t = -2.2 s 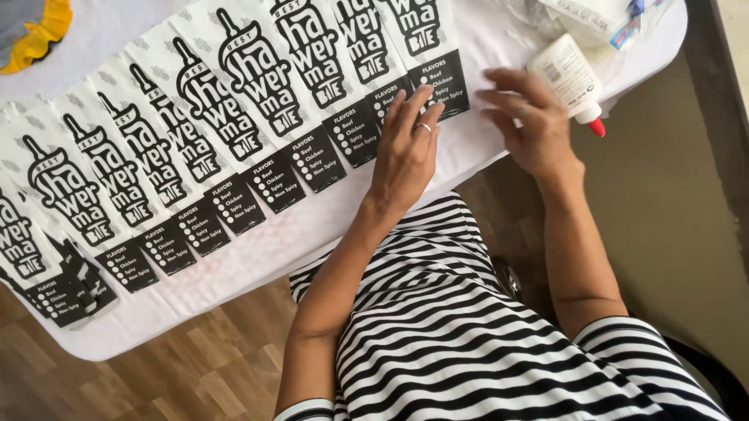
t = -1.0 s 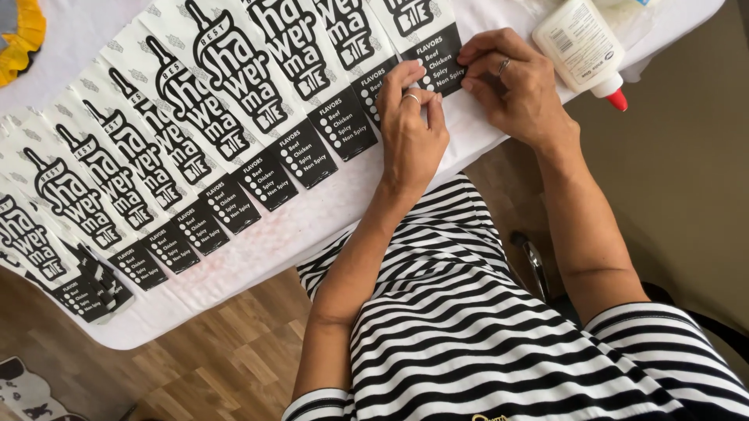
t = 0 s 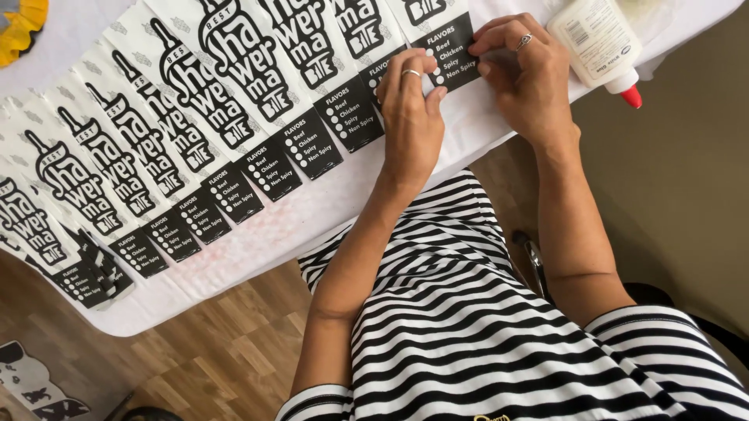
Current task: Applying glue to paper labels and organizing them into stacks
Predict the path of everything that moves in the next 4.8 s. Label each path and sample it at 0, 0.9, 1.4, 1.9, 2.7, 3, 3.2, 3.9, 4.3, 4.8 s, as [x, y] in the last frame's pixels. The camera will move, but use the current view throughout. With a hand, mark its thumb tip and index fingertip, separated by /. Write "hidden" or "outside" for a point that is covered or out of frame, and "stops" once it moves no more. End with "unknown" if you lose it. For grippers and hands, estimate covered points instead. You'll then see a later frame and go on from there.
shawarma paper label: [435, 26] [434, 44] stops
shawarma paper label: [364, 30] [369, 46] [371, 48] [377, 51] [374, 48] [368, 51] [379, 49] [387, 62] stops
shawarma paper label: [311, 51] [311, 51] [311, 51] [311, 51] [311, 51] [311, 51] [320, 73] [320, 77] [325, 77] [328, 78]
left hand: [446, 90]/[434, 69] [395, 127]/[390, 118] [391, 121]/[391, 122] [395, 116]/[387, 117] [391, 114]/[389, 101] [374, 135]/[380, 122] [358, 153]/[348, 137] [347, 146]/[349, 147] [350, 139]/[341, 142] [372, 129]/[344, 122]
right hand: [485, 63]/[478, 50] [417, 112]/[416, 102] [421, 102]/[422, 106] [394, 104]/[416, 80] [399, 100]/[419, 83] [408, 95]/[394, 92] [402, 92]/[393, 83] [380, 126]/[377, 129] [369, 121]/[374, 122] [376, 115]/[372, 117]

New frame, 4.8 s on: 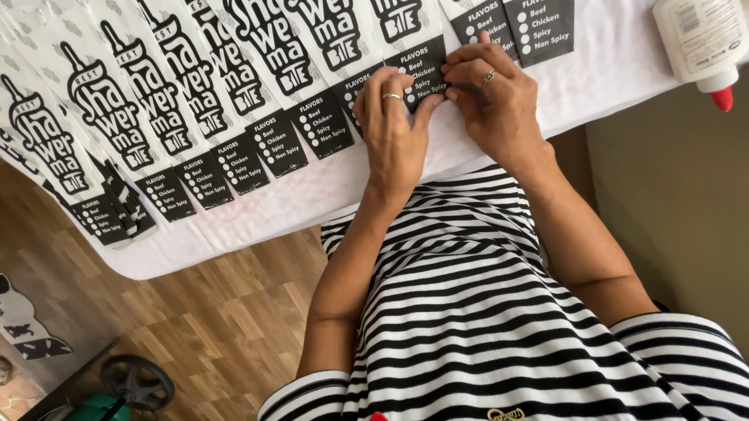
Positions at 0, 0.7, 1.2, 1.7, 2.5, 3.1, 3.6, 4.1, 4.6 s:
shawarma paper label: [404, 32] [405, 36] [403, 34] [403, 34] [403, 34] [406, 34] [435, 46] stops
shawarma paper label: [339, 40] [337, 47] [339, 52] [339, 51] [339, 50] [343, 52] [393, 35] stops
shawarma paper label: [283, 51] [283, 51] [283, 51] [283, 51] [283, 51] [290, 63] [315, 66] stops
left hand: [439, 95]/[412, 83] [380, 126]/[385, 115] [367, 137]/[366, 133] [362, 123]/[358, 136] [361, 123]/[351, 111] [351, 142]/[329, 120] [347, 142]/[341, 125] [340, 139]/[337, 141] [338, 132]/[333, 136]
right hand: [450, 79]/[449, 80] [429, 94]/[416, 92] [396, 122]/[393, 117] [389, 109]/[398, 115] [395, 106]/[386, 99] [376, 118]/[365, 101] [372, 132]/[363, 119] [371, 125]/[370, 127] [365, 115]/[368, 112]

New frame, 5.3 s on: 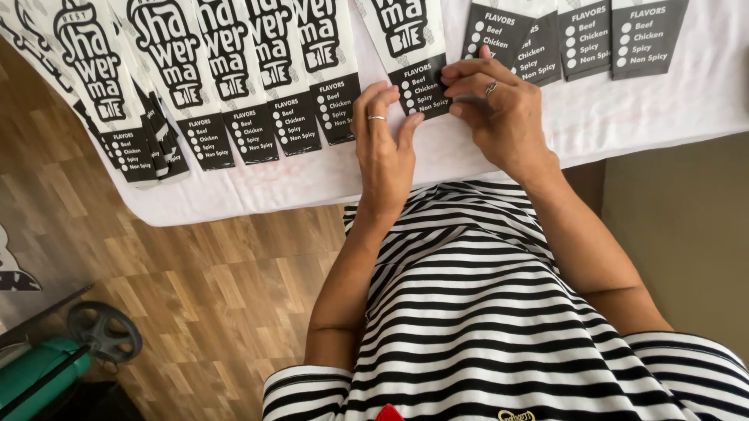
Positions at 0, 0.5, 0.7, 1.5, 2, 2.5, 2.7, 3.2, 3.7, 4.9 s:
shawarma paper label: [540, 44] [578, 44] [580, 61] [580, 61] [580, 61] [580, 61] [580, 61] [580, 61] [580, 61] hidden
shawarma paper label: [499, 23] [543, 22] [546, 28] stops
shawarma paper label: [406, 42] [426, 40] [442, 40] [487, 36] stops
shawarma paper label: [321, 49] [321, 49] [321, 49] [394, 51] [394, 49] [396, 50] [398, 50] [399, 49] [397, 49] [441, 39]
shawarma paper label: [273, 58] [273, 58] [273, 58] [273, 58] [273, 58] [273, 58] [273, 58] [273, 58] [273, 58] [369, 51]
left hand: [418, 110]/[398, 95] [423, 106]/[424, 79] [436, 104]/[436, 77] [430, 108]/[419, 64] [393, 133]/[400, 129] [394, 122]/[393, 131] [394, 118]/[393, 129] [391, 121]/[374, 113] [394, 118]/[379, 107] [382, 136]/[377, 117]
right hand: [450, 99]/[448, 94] [533, 71]/[520, 65] [458, 100]/[460, 86] [519, 87]/[489, 71] [432, 125]/[431, 116] [436, 109]/[435, 116] [433, 107]/[439, 112] [428, 108]/[427, 91] [439, 109]/[425, 91] [397, 129]/[397, 119]

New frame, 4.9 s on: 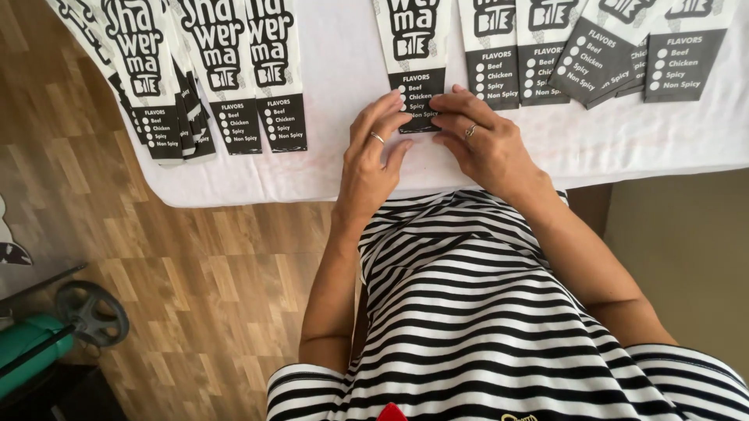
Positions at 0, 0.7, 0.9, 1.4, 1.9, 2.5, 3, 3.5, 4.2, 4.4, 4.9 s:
shawarma paper label: [413, 53] [411, 54] [412, 56] [409, 58] [412, 58] [467, 50] [450, 55] stops
shawarma paper label: [270, 61] [270, 61] [270, 61] [270, 61] [269, 67] [402, 56] [396, 57] [396, 59] [391, 62] [392, 63] [412, 55]
shawarma paper label: [221, 63] [221, 63] [221, 63] [221, 63] [221, 63] [221, 63] [221, 63] [221, 63] [221, 63] [221, 63] [309, 62]
left hand: [413, 137]/[412, 117] [404, 121]/[401, 129] [406, 123]/[394, 120] [402, 110]/[394, 111] [323, 109]/[326, 96] [428, 135]/[412, 86] [395, 132]/[397, 129] [395, 120]/[392, 127] [411, 117]/[373, 93] [392, 120]/[375, 102] [386, 95]/[348, 62]
right hand: [431, 131]/[432, 120] [436, 116]/[439, 119] [435, 119]/[441, 115] [437, 117]/[436, 104] [444, 115]/[427, 103] [460, 120]/[446, 106] [426, 131]/[426, 122] [428, 116]/[431, 121] [425, 113]/[427, 107] [425, 116]/[428, 109] [453, 116]/[437, 90]

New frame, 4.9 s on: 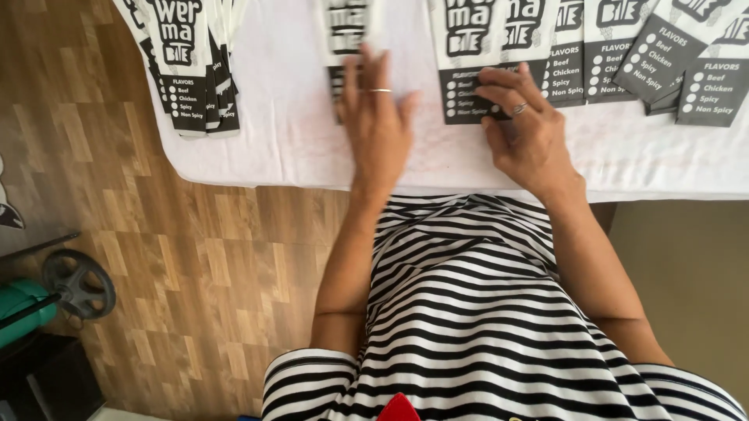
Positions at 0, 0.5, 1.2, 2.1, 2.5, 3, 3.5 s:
shawarma paper label: [466, 49] [501, 44] stops
shawarma paper label: [349, 49] [406, 52] [408, 53] [407, 56] [402, 47] [455, 48] [465, 42]
shawarma paper label: [179, 53] [179, 53] [179, 53] [179, 53] [174, 57] [344, 54] [361, 43]
left hand: [419, 91]/[387, 54] [411, 129]/[408, 103] [393, 116]/[391, 128] [406, 113]/[379, 97] [249, 81]/[211, 61] [394, 96]/[375, 61] [363, 88]/[355, 63]
right hand: [488, 117]/[477, 89] [432, 127]/[429, 115] [435, 112]/[433, 119] [428, 113]/[430, 101] [432, 112]/[406, 93] [483, 117]/[462, 93] [535, 95]/[534, 83]

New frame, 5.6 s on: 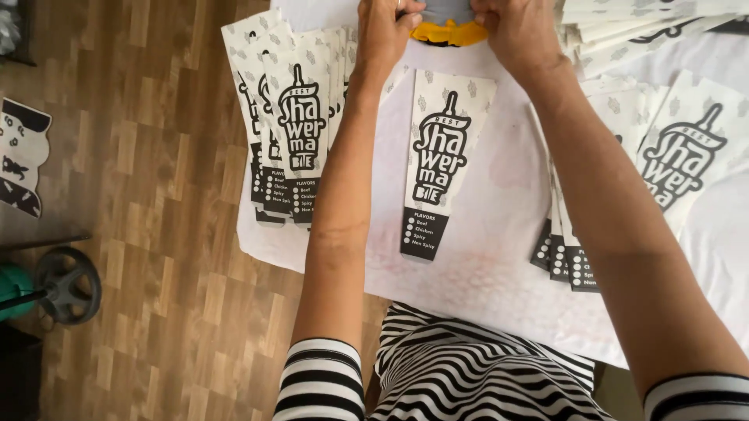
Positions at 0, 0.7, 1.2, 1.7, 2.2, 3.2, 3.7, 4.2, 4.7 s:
shawarma paper label: [679, 164] [652, 157] hidden hidden hidden hidden hidden hidden hidden
stack of shawarma labels: [614, 187] [599, 173] [604, 184] [582, 207] [579, 206] [592, 249] [616, 260] [619, 277] [616, 269]
left hand: [420, 15]/[423, 7] [586, 221]/[553, 167] [572, 222]/[543, 173] [519, 196]/[562, 191] [534, 205]/[545, 173] [525, 236]/[493, 169] [562, 269]/[545, 203] [571, 268]/[559, 215] [570, 272]/[559, 215]
right hand: [493, 11]/[480, 12] [596, 212]/[668, 197] [587, 239]/[676, 197] [678, 260]/[658, 259] [634, 310]/[738, 270] [665, 300]/[701, 293] outside outside outside

